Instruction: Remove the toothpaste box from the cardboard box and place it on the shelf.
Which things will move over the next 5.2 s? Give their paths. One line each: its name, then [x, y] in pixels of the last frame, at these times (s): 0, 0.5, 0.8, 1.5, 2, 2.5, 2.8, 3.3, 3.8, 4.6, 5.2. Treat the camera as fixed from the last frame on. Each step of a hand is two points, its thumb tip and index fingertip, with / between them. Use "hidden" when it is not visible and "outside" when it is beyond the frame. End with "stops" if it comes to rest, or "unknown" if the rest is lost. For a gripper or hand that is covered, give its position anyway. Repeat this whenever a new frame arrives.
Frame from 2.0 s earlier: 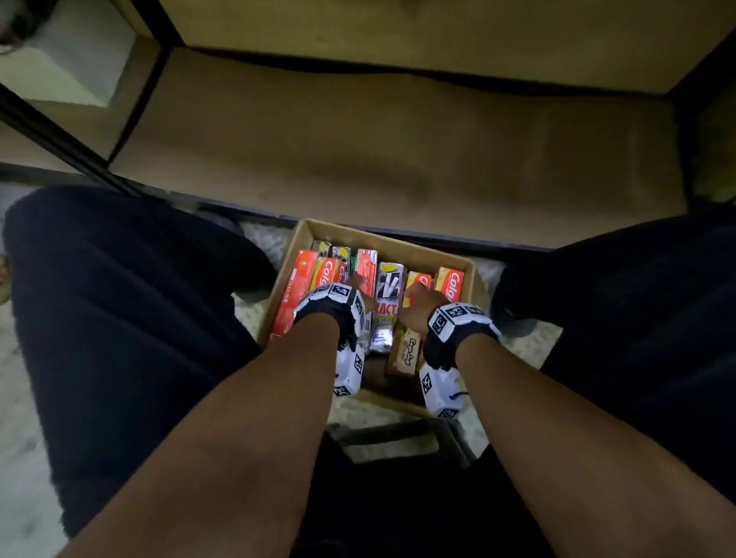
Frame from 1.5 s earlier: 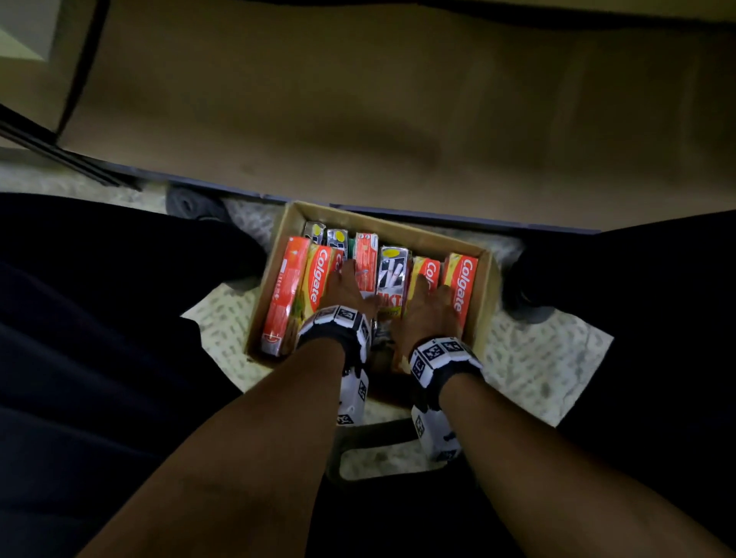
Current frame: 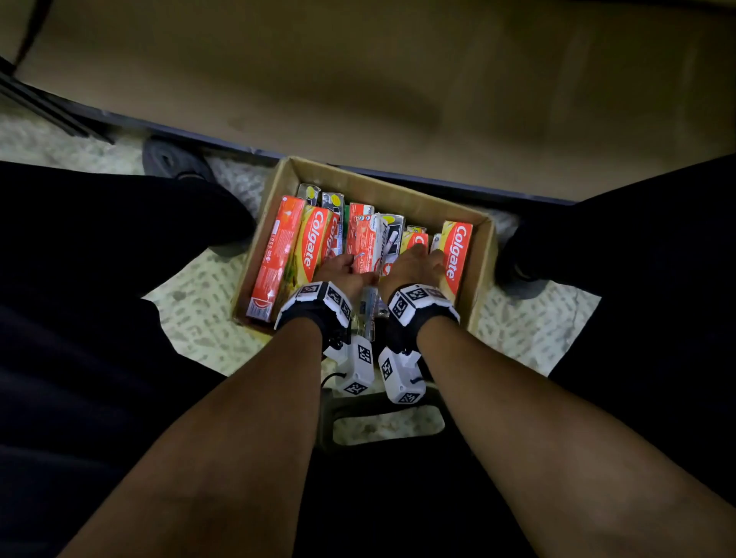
red, white and blue Pepsodent box: [367, 267] [362, 269] [360, 268] [368, 270] [364, 258] [365, 245] [380, 239] hidden hidden hidden hidden
red and yellow Colgate box: [411, 253] [405, 259] [399, 271] [395, 276] [404, 261] [417, 220] [456, 193] outside hidden hidden hidden
left hand: [382, 273]/[368, 258] [369, 268]/[361, 255] [362, 261]/[361, 253] [384, 267]/[373, 260] [398, 261]/[356, 241] [414, 261]/[355, 223] [448, 275]/[355, 197] unknown
right hand: [391, 269]/[427, 247] [391, 271]/[439, 246] [394, 279]/[426, 254] [389, 276]/[413, 237] [397, 268]/[417, 233] [420, 241]/[436, 184] [465, 223]/[498, 134] unknown

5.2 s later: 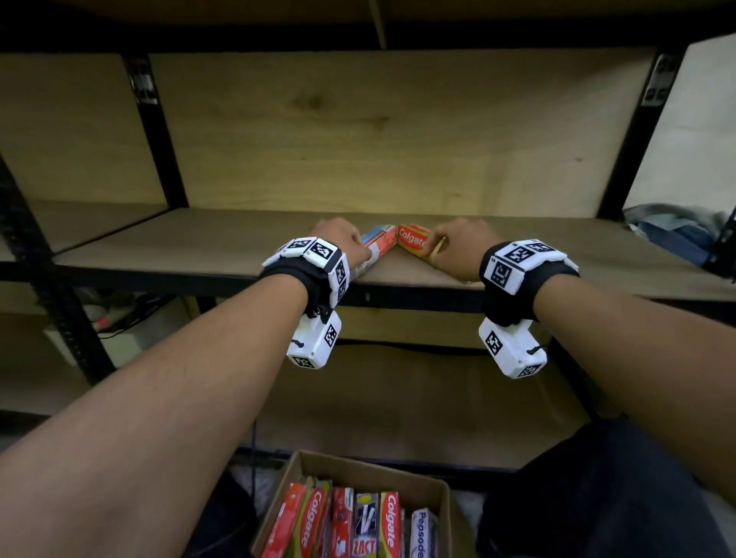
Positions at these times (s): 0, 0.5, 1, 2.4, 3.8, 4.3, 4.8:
red and yellow Colgate box: [423, 244] [445, 254] stops
red and yellow Colgate box: [312, 520] [312, 520] [312, 520] [327, 527] [331, 493] [335, 441] [361, 334]
red and yellow Colgate box: [390, 527] [390, 527] [390, 527] [381, 544] [392, 506] [412, 475] [455, 344]
left hand: [368, 251]/[363, 254] [364, 358]/[362, 361] [343, 448]/[348, 449] [333, 543]/[333, 496] [343, 499]/[327, 458] [348, 436]/[324, 388] [382, 316]/[357, 277]
right hand: [435, 254]/[423, 255] [404, 351]/[397, 357] [392, 440]/[385, 446] [373, 556]/[387, 518] [393, 521]/[397, 490] [419, 465]/[418, 431] [444, 335]/[444, 314]

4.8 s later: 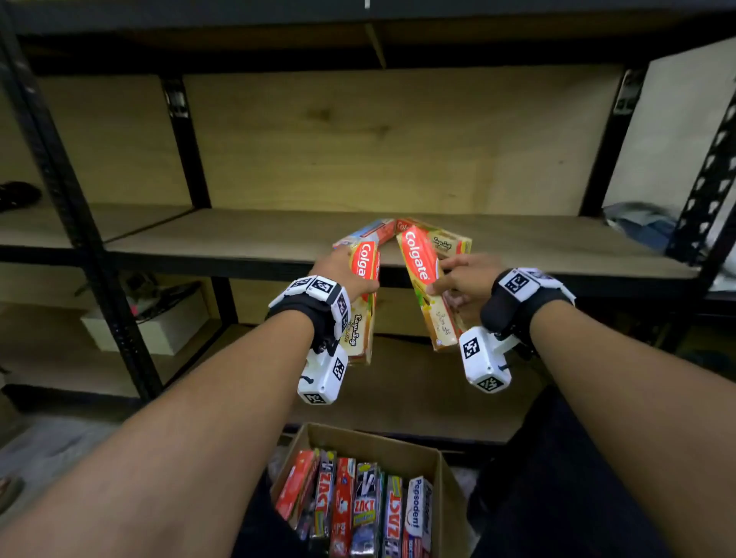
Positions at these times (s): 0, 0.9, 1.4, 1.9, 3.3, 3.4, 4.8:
red and yellow Colgate box: [361, 299] [397, 228] [397, 224] [398, 220] hidden hidden hidden
red and yellow Colgate box: [428, 286] [455, 212] [445, 226] [454, 225] hidden hidden hidden
bright red toothpaste box: [294, 484] [294, 484] [294, 484] [294, 484] [294, 484] [294, 484] [328, 507]
silver Zact box: [366, 507] [366, 507] [366, 507] [366, 507] [366, 507] [366, 507] [368, 537]
left hand: [379, 284]/[359, 255] [410, 219]/[393, 212] [409, 209]/[395, 202] [408, 214]/[394, 218] [343, 433]/[339, 438] [336, 441]/[335, 443] [319, 510]/[333, 457]
right hand: [429, 298]/[429, 282] [454, 221]/[463, 215] [440, 228]/[450, 232] [457, 219]/[458, 227] [381, 452]/[381, 459] [380, 464]/[381, 474] [359, 517]/[357, 487]

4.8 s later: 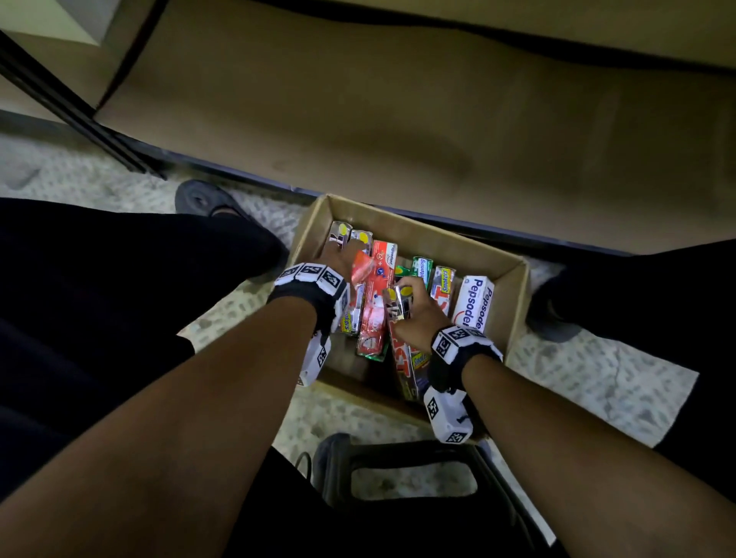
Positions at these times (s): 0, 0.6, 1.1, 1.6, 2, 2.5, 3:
bright red toothpaste box: [358, 274] [357, 287] [357, 298] [368, 310] [383, 309] [418, 315] hidden
silver Zact box: [406, 343] [404, 344] [404, 346] [411, 328] [427, 308] [482, 287] outside
right hand: [397, 325]/[397, 289] [386, 305]/[392, 286] [396, 338]/[404, 300] [405, 314]/[427, 287] [423, 293]/[441, 265] [477, 264]/[501, 233] outside

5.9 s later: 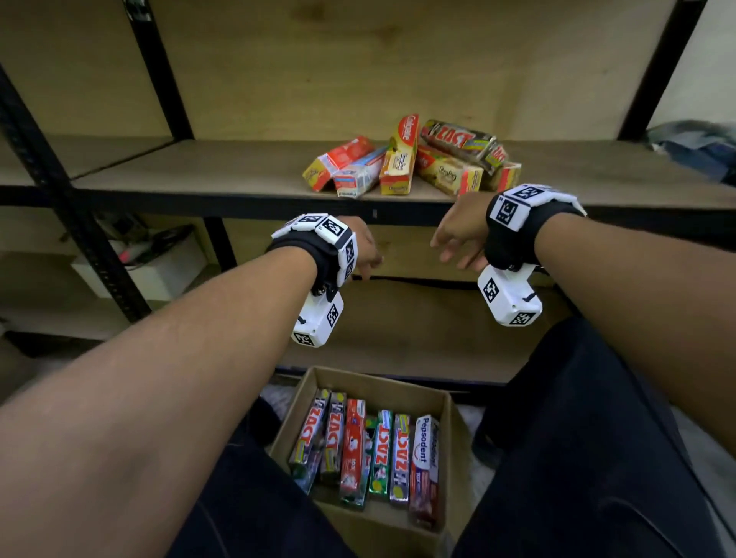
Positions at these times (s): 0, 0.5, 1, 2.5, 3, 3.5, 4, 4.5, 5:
silver Zact box: [333, 435] [333, 435] hidden [347, 437] [352, 435] [358, 432] [367, 402] [371, 355] [385, 247]
white and red Pepsodent box: [424, 464] [424, 464] [424, 464] [408, 457] [404, 450] [398, 434] [405, 409] [412, 359] [436, 253]
right hand: [438, 242]/[440, 246] [422, 346]/[424, 345] [405, 414]/[414, 420] [406, 452]/[415, 425] [400, 450]/[414, 434] [394, 436]/[399, 419] [402, 408]/[407, 390] [409, 353]/[415, 333] [430, 242]/[438, 225]

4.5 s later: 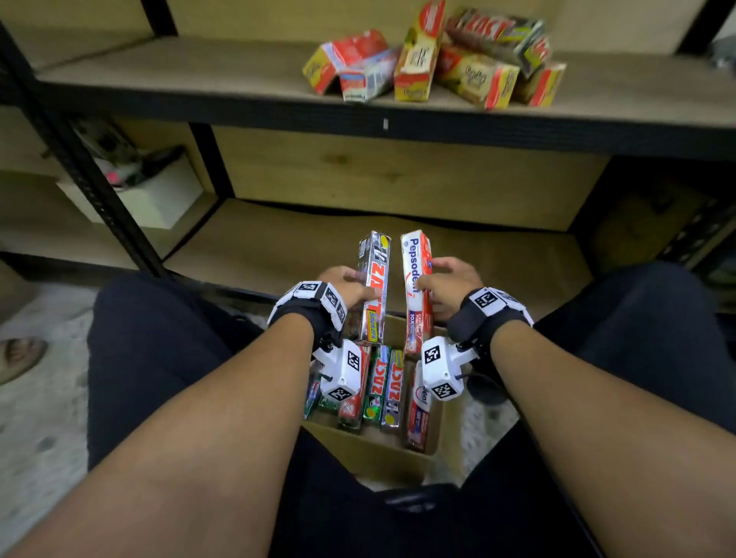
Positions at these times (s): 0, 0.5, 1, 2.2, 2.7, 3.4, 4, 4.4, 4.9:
silver Zact box: [374, 286] [400, 153] [385, 15] [380, 68] [389, 21] [372, 29] hidden hidden hidden
white and red Pepsodent box: [416, 291] [455, 167] [480, 9] [448, 37] [449, 29] [449, 29] hidden hidden hidden
left hand: [382, 292]/[367, 282] [405, 156]/[393, 138] [397, 6]/outside [405, 8]/[387, 25] [400, 18]/[389, 26] [386, 204]/[377, 207] [359, 305]/[362, 307] [358, 337]/[358, 330] [370, 370]/[346, 356]
right hand: [414, 285]/[421, 265] [449, 154]/[460, 135] outside [443, 19]/[456, 21] [456, 20]/[460, 18] [432, 189]/[428, 194] [413, 309]/[411, 315] [401, 347]/[402, 349] [397, 370]/[399, 344]

